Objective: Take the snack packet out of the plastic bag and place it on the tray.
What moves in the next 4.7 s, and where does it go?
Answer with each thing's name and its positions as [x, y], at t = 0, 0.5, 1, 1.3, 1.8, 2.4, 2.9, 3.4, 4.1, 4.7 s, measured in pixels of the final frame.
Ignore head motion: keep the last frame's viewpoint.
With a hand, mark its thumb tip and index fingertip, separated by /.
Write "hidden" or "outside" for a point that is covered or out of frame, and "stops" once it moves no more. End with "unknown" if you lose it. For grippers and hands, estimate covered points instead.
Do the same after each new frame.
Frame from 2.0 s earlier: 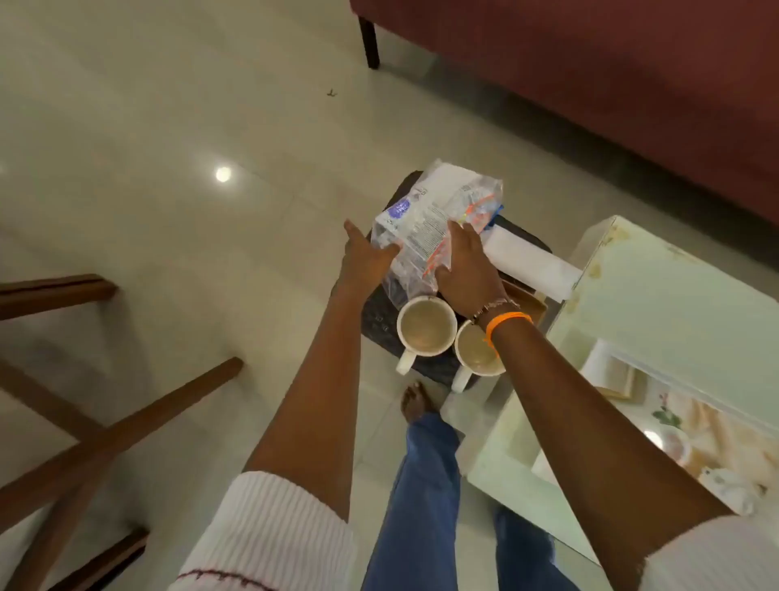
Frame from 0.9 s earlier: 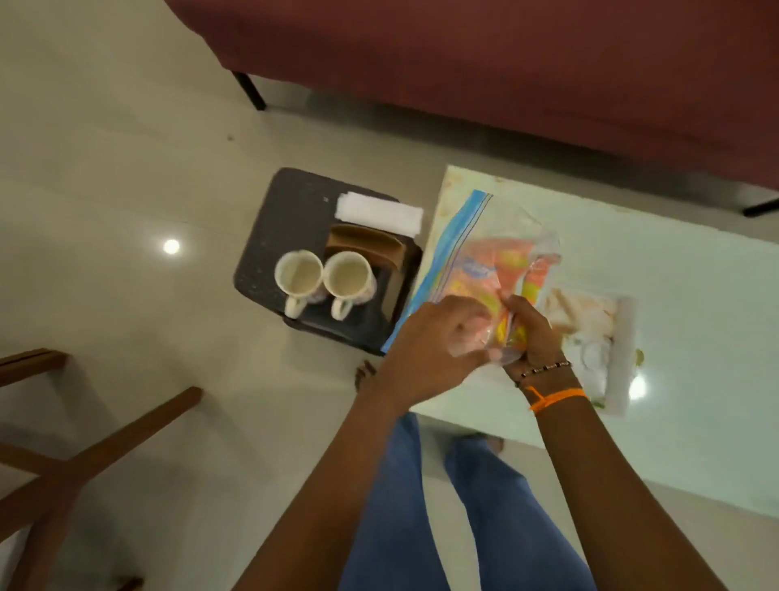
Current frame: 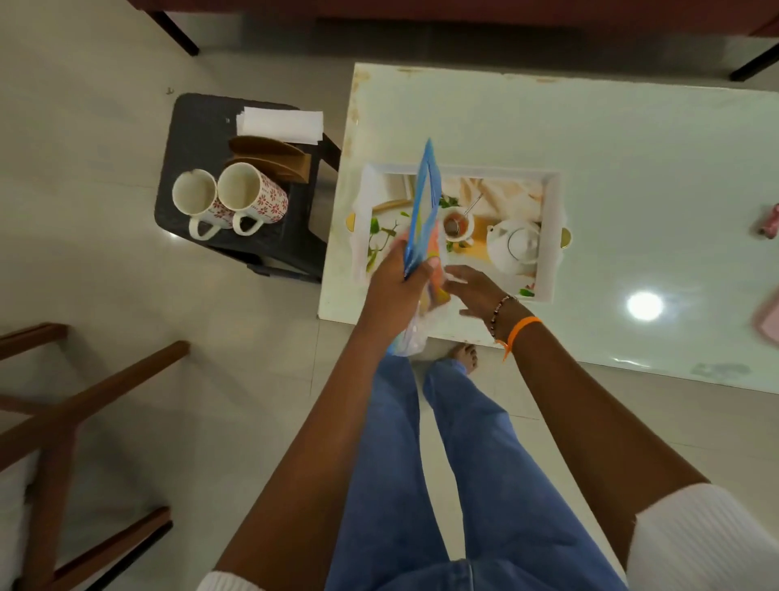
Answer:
clear zip bag with blue seal: [421, 250] [437, 270] [421, 283] [408, 298] [451, 269] [482, 269] [482, 276] [459, 284] [431, 292] [468, 276]
orange Kurkure snack packet: hidden hidden [400, 276] [395, 292] [485, 279] [598, 232] [540, 276] [537, 283] stops
orange Kurkure snack packet: hidden hidden hidden hidden hidden hidden hidden [445, 280] [416, 283] [537, 271]
left hand: [432, 251]/[429, 245] [402, 271]/[401, 278] [381, 284]/[375, 292] [365, 296]/[362, 306] [429, 260]/[424, 268] [464, 270]/[462, 276] [457, 279]/[456, 282] [435, 287]/[431, 290] [381, 290]/[379, 290] [440, 265]/[438, 263]
right hand: [440, 279]/[439, 272] [481, 278]/[482, 268] [402, 318]/[395, 322] [378, 301]/[370, 303] [501, 267]/[486, 253] [614, 253]/[621, 211] [542, 315]/[556, 285] [539, 317]/[531, 297] [412, 284]/[396, 268] [573, 273]/[554, 239]

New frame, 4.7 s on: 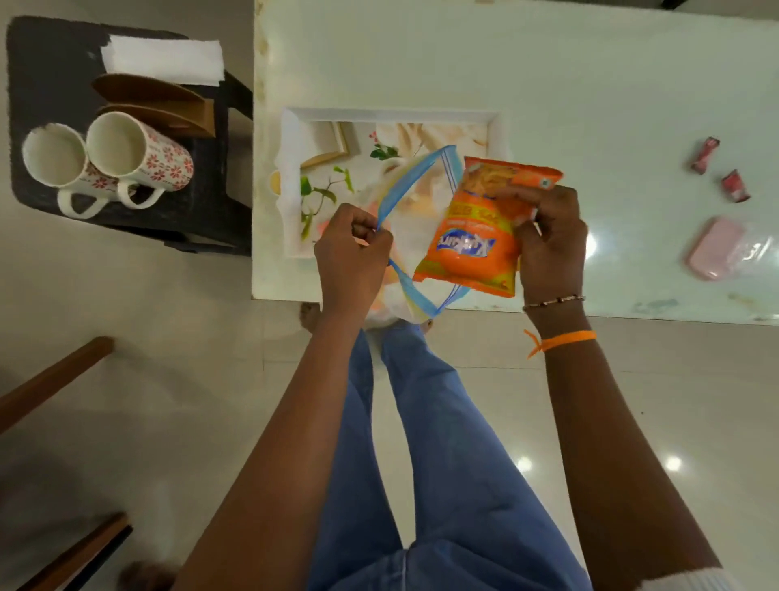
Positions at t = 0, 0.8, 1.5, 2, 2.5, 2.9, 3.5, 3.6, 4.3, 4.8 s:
clear zip bag with blue seal: [411, 238] [427, 231] [399, 241] [379, 255] [406, 215] [375, 208] [399, 212] [401, 213] [416, 223] [392, 259]
orange Kurkure snack packet: [487, 225] [500, 166] [493, 175] [493, 175] [493, 175] [493, 175] [493, 175] [493, 175] [494, 154] [496, 157]
orange Kurkure snack packet: hidden hidden [383, 237] [358, 246] [488, 164] [521, 86] [422, 115] stops
orange Kurkure snack packet: hidden hidden hidden hidden [378, 232] [366, 228] [378, 224] [377, 224] [378, 225] [366, 252]
left hand: [380, 228]/[376, 225] [382, 223]/[379, 220] [350, 243]/[349, 244] [327, 247]/[326, 253] [354, 210]/[351, 209] [315, 200]/[316, 202] [347, 206]/[347, 209] [349, 205]/[347, 208] [378, 222]/[380, 219] [341, 269]/[340, 253]
right hand: [525, 225]/[503, 187] [520, 194]/[519, 181] [424, 242]/[394, 236] [342, 251]/[342, 245] [509, 154]/[502, 115] [541, 115]/[542, 87] [463, 122]/[449, 104] [470, 134]/[466, 105] [477, 182]/[466, 151] [350, 244]/[376, 248]

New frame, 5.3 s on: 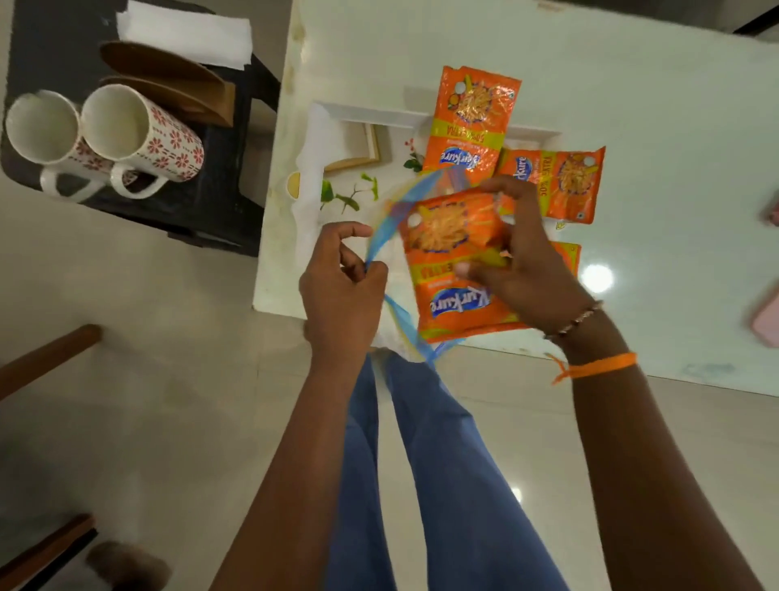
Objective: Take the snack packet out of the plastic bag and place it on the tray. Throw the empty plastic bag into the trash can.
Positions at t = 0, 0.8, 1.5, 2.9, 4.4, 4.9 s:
clear zip bag with blue seal: [404, 266] [378, 261] [460, 224] [518, 289] [777, 400] outside
orange Kurkure snack packet: [463, 266] [436, 254] [453, 259] stops
left hand: [375, 258]/[368, 229] [290, 274]/[294, 246] [412, 214]/[389, 193] [529, 165]/[525, 196] [712, 358]/outside outside
right hand: [451, 268]/[474, 187] [459, 244]/[472, 205] [450, 298]/[452, 289] [603, 311]/[619, 296] outside/[772, 389] outside

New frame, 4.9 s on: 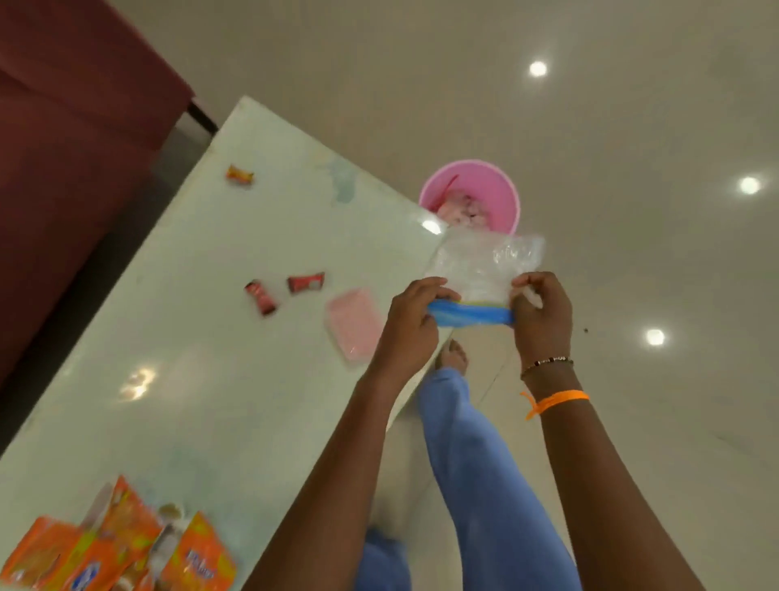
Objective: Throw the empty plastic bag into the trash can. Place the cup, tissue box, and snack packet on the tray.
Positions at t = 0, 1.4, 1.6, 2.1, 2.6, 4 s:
clear zip bag with blue seal: [483, 278] [457, 207] [457, 207] hidden hidden hidden
left hand: [418, 322]/[446, 297] [423, 236]/[433, 221] [353, 334]/[355, 315] outside outside outside
right hand: [518, 301]/[510, 285] [447, 232]/[428, 229] [377, 316]/[357, 315] outside outside outside

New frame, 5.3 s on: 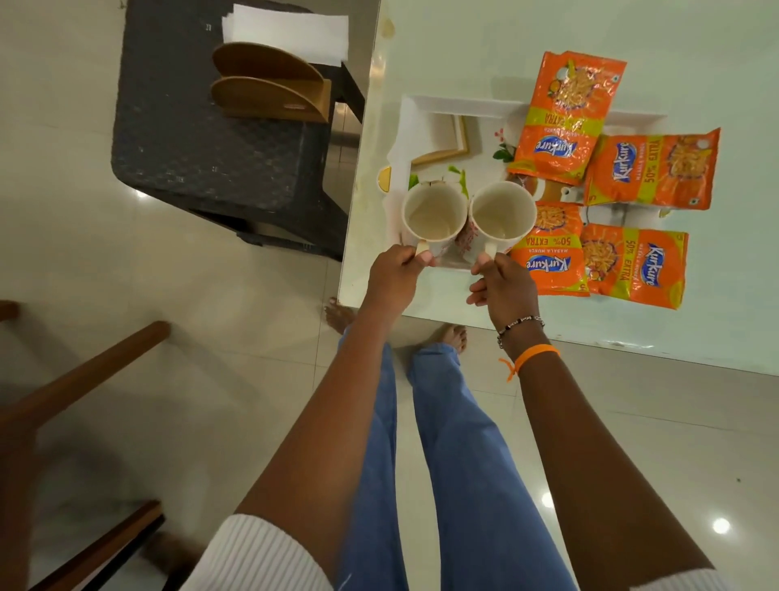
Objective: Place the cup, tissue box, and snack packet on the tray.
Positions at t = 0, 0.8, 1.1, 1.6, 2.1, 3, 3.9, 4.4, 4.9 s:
wooden tissue holder: [271, 84] [271, 84] [271, 84] [272, 93] [413, 141] [463, 182] [466, 189] stops
stack of white tissues: [286, 33] [286, 33] [286, 33] [286, 33] [286, 33] [286, 33] [289, 35] [344, 96] [468, 151]
left hand: [425, 252]/[432, 265] [379, 251]/[386, 249] [307, 190]/[307, 178] [216, 130]/[201, 104] [342, 165]/[351, 152] [419, 189]/[425, 185] [254, 100]/[269, 101] [291, 91]/[301, 91] [414, 156]/[406, 143]
right hand: [485, 254]/[474, 274] [449, 246]/[447, 253] [335, 136]/[329, 137] [289, 93]/[289, 89] [447, 152]/[445, 154] [490, 190]/[483, 186] [319, 31]/[331, 47] [383, 106]/[388, 78] [516, 156]/[520, 131]

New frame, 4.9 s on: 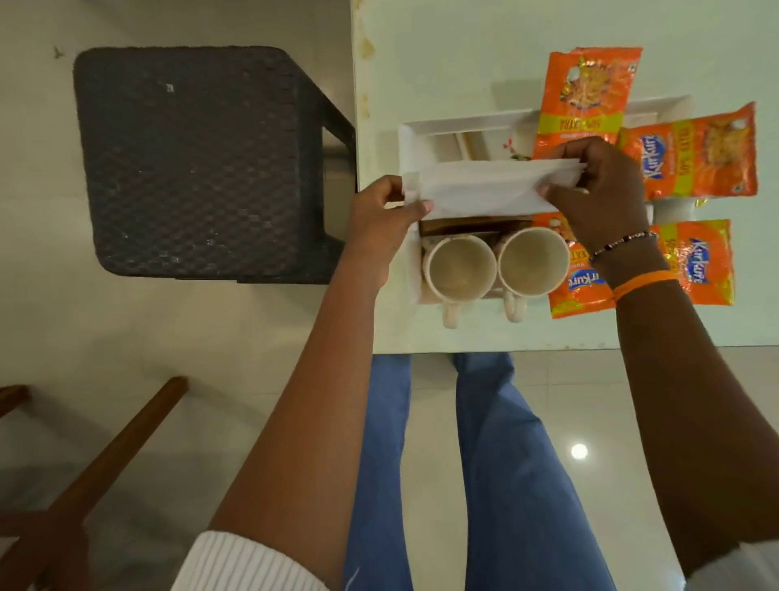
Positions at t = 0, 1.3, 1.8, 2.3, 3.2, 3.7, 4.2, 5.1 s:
orange Kurkure snack packet: [690, 262] [690, 262] [690, 262] [690, 262] [669, 260] [665, 249] [682, 257] [682, 257]
orange Kurkure snack packet: [685, 156] [685, 156] [685, 156] [685, 156] [685, 156] [685, 156] [665, 153] [678, 146]
orange Kurkure snack packet: [581, 271] [581, 271] [581, 271] [581, 271] [596, 261] [570, 261] [573, 259] [597, 266]
stack of white tissues: [492, 186] [485, 204] [491, 205] [500, 203] [491, 204] stops
left hand: [433, 203]/[420, 188] [438, 207]/[432, 196] [472, 218]/[460, 177] [480, 204]/[481, 177] [602, 299]/[636, 268] [604, 325]/[620, 262] [634, 273]/[632, 210] [604, 207]/[587, 152]
right hand: [546, 184]/[545, 155] [545, 195]/[543, 181] [525, 208]/[522, 172] [546, 204]/[546, 173] [661, 260]/[669, 221] [633, 300]/[635, 240] [717, 178]/[763, 162] [679, 186]/[657, 145]

